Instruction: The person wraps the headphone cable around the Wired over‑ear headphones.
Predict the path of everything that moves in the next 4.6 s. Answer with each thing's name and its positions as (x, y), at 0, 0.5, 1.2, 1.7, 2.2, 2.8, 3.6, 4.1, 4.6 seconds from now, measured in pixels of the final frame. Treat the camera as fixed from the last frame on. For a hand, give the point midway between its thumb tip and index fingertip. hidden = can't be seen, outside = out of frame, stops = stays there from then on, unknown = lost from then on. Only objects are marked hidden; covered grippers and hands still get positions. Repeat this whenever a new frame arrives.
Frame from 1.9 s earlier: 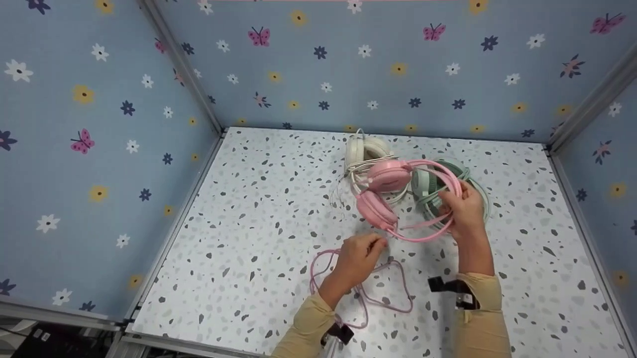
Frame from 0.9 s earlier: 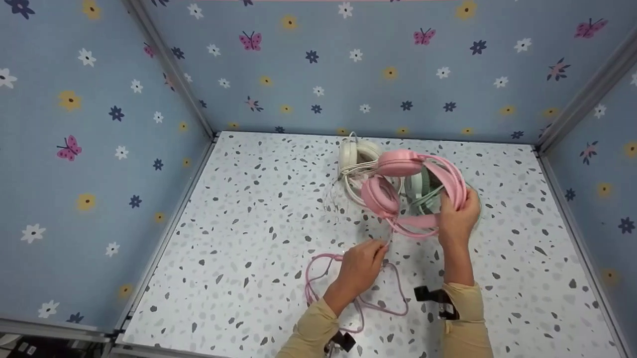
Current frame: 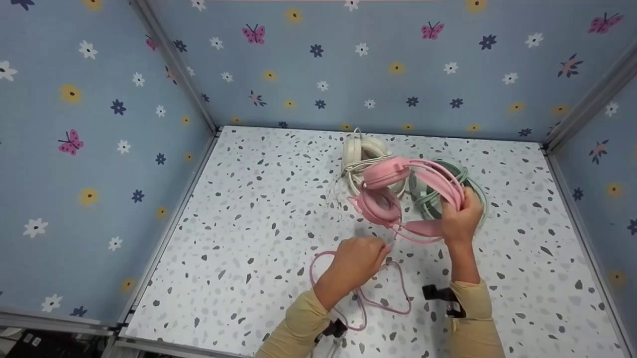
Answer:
pink wired over-ear headphones: (409, 199) (408, 213) (381, 238) (385, 239) (392, 210) (415, 188) (422, 193) (420, 196) (412, 205)
left hand: (376, 248) (342, 238) (353, 178) (358, 183) (366, 220) (377, 248) (364, 258) (353, 257) (349, 204)
right hand: (443, 194) (438, 199) (407, 216) (424, 213) (437, 196) (456, 187) (464, 188) (458, 189) (444, 194)

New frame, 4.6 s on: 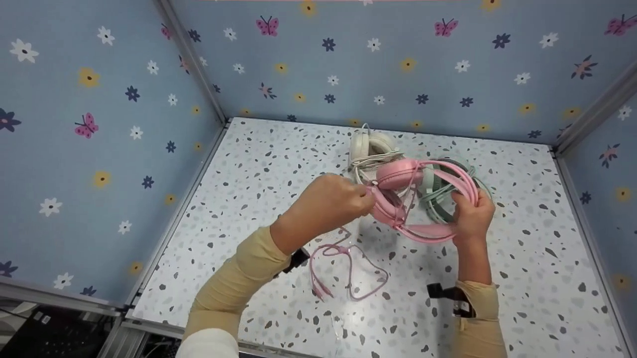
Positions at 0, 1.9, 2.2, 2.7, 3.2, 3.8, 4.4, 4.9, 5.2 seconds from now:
pink wired over-ear headphones: (419, 199) (394, 215) (411, 195) (429, 184) (453, 175) (446, 181) (417, 203) (388, 223) (389, 225)
left hand: (357, 195) (368, 229) (377, 236) (369, 247) (364, 249) (356, 250) (353, 198) (361, 182) (368, 181)
right hand: (451, 190) (440, 204) (456, 194) (476, 186) (502, 185) (485, 178) (446, 188) (415, 201) (418, 203)

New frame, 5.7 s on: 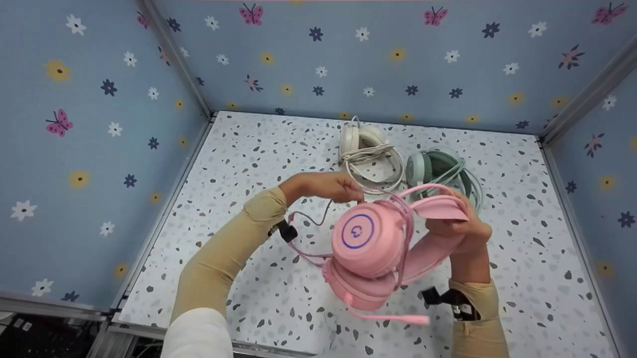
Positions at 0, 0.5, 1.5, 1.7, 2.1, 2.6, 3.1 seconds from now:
pink wired over-ear headphones: (392, 244) (405, 193) (427, 179) (423, 184) (417, 188) (404, 199) (398, 205)
left hand: (352, 198) (363, 204) (354, 243) (354, 245) (358, 242) (346, 225) (349, 206)
right hand: (435, 209) (454, 191) (470, 180) (462, 182) (453, 184) (436, 189) (427, 193)

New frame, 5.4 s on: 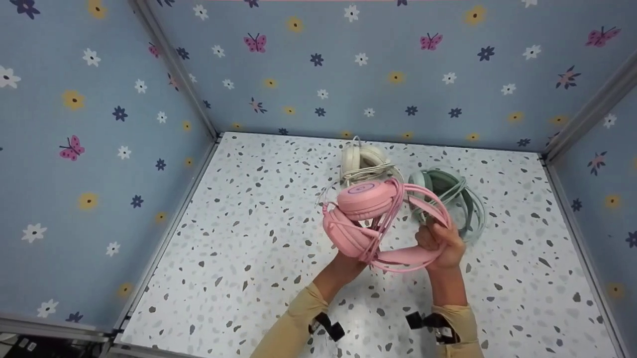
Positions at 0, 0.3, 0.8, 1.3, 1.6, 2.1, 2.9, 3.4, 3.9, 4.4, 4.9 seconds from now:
pink wired over-ear headphones: (384, 224) (391, 223) (387, 226) (389, 224) (388, 222) (379, 223) (346, 225) (314, 213) (292, 180) (299, 177) hidden
left hand: (369, 232) (370, 239) (365, 248) (360, 245) (358, 243) (350, 242) (313, 231) (285, 214) (266, 184) (273, 179) unknown
right hand: (430, 223) (433, 223) (425, 224) (424, 234) (420, 237) (404, 236) (360, 247) (353, 249) (367, 260) (374, 263) unknown

